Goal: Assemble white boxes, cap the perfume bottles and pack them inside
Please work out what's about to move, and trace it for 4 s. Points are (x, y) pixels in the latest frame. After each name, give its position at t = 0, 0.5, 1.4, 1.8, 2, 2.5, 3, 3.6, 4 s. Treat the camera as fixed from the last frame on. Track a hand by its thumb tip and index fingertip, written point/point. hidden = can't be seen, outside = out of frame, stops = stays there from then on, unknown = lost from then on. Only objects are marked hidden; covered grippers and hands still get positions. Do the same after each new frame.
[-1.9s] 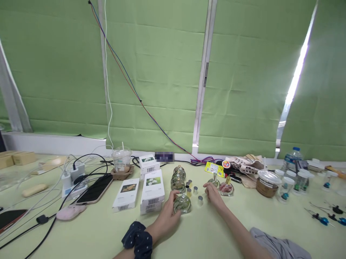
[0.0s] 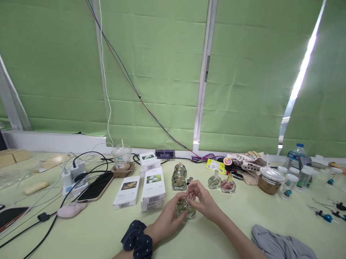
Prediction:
round glass perfume bottle with silver nozzle: (186, 209) (187, 208) (186, 209) (186, 210) (186, 210) (187, 209) (185, 209) (205, 200) (216, 188)
silver perfume cap: hidden (202, 196) (190, 191) (188, 195) (187, 199) (188, 199) (187, 197) (206, 189) (217, 181)
left hand: (187, 211)/(190, 197) (186, 211)/(188, 197) (185, 212)/(187, 196) (185, 212)/(187, 191) (186, 212)/(189, 195) (187, 211)/(190, 196) (183, 221)/(184, 187) (181, 220)/(184, 189) (181, 219)/(185, 190)
right hand: (187, 199)/(188, 189) (202, 200)/(203, 191) (190, 194)/(190, 187) (186, 198)/(184, 187) (186, 201)/(184, 188) (185, 203)/(184, 193) (189, 214)/(190, 204) (210, 202)/(209, 195) (221, 192)/(221, 188)

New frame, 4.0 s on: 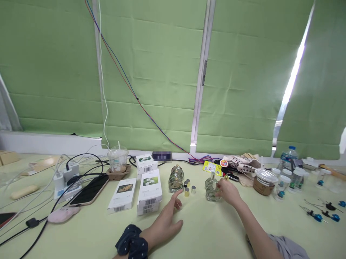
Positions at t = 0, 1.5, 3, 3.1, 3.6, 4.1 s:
round glass perfume bottle with gold nozzle: (175, 184) (174, 185) (171, 197) (171, 197) (175, 202) (176, 205)
gold perfume cap: (187, 192) hidden (193, 189) (195, 190) (196, 196) (195, 201)
left hand: (177, 222)/(182, 192) (168, 205)/(165, 192) (171, 202)/(170, 191) (171, 202)/(170, 191) (175, 207)/(174, 191) (178, 211)/(178, 192)
right hand: (218, 194)/(218, 190) (181, 188)/(179, 182) (192, 184)/(194, 192) (193, 183)/(196, 192) (191, 197)/(197, 198) (196, 187)/(200, 190)

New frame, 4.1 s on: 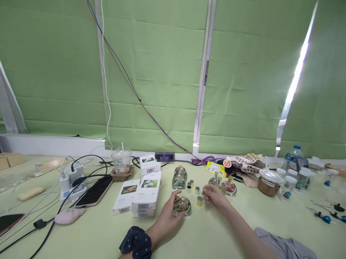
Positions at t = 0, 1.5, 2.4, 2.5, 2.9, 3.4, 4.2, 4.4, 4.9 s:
gold perfume cap: (200, 201) (200, 201) (200, 201) (199, 202) (201, 200) (193, 191) (186, 198) (185, 198) (186, 201)
left hand: (183, 212)/(182, 193) (185, 212)/(186, 198) (184, 212)/(186, 199) (184, 212)/(186, 199) (184, 212)/(186, 199) (184, 212)/(185, 196) stops
right hand: (201, 188)/(205, 190) (189, 199)/(184, 192) (201, 192)/(199, 190) (202, 199)/(201, 193) (200, 202)/(203, 198) (193, 192)/(194, 186) (185, 199)/(187, 188) (185, 201)/(187, 190) (186, 211)/(184, 193)

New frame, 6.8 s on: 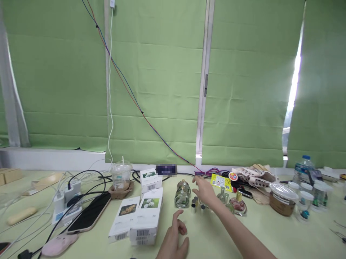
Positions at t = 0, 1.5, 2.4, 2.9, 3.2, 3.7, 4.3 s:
round glass perfume bottle with silver nozzle: (182, 200) (182, 218) (185, 223) (186, 226) (186, 226) (189, 233) (190, 234)
silver perfume cap: hidden (202, 209) (208, 212) (207, 218) (207, 218) hidden hidden
left hand: (186, 240)/(182, 213) (181, 225)/(178, 210) (184, 228)/(182, 213) (185, 228)/(184, 214) (184, 226)/(182, 211) (188, 232)/(188, 214) (190, 232)/(193, 219)
right hand: (195, 191)/(193, 183) (206, 214)/(198, 207) (204, 213)/(207, 214) (213, 203)/(214, 207) (207, 202)/(211, 211) (194, 217)/(192, 214) (189, 221)/(189, 216)

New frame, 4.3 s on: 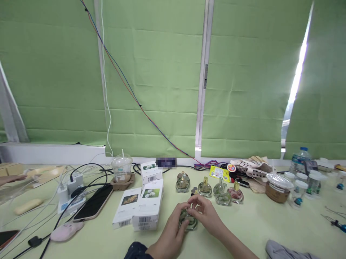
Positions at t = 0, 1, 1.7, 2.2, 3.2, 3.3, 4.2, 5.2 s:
round glass perfume bottle with silver nozzle: (188, 221) (188, 219) (188, 219) (188, 220) (189, 222) (189, 222) (199, 218) hidden
silver perfume cap: hidden (206, 204) (192, 198) (189, 203) (189, 208) (189, 208) (200, 207) hidden
left hand: (189, 219)/(192, 207) (187, 220)/(188, 205) (186, 217)/(183, 197) (187, 218)/(185, 197) (188, 219)/(191, 205) (188, 220)/(191, 204) (185, 235)/(184, 198) (185, 230)/(183, 200)
right hand: (188, 209)/(188, 205) (208, 211)/(203, 206) (192, 201)/(191, 195) (188, 205)/(186, 200) (188, 211)/(188, 200) (188, 209)/(188, 200) (205, 224)/(197, 207) unknown

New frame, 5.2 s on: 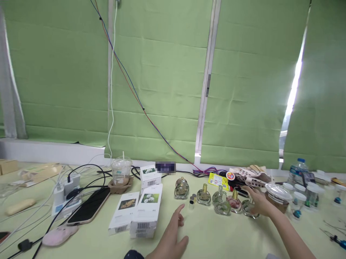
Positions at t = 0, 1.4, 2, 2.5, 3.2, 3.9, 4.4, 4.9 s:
round glass perfume bottle with gold nozzle: (181, 191) (177, 205) (178, 205) (180, 205) (179, 215) (184, 221) (188, 229) (188, 231)
gold perfume cap: (194, 198) hidden (191, 197) (200, 212) (201, 220) (201, 220) hidden hidden
left hand: (183, 239)/(183, 206) (176, 225)/(173, 199) (177, 220)/(176, 198) (178, 213)/(178, 201) (174, 215)/(178, 210) (181, 222)/(183, 203) (185, 231)/(192, 212) (185, 231)/(192, 215)

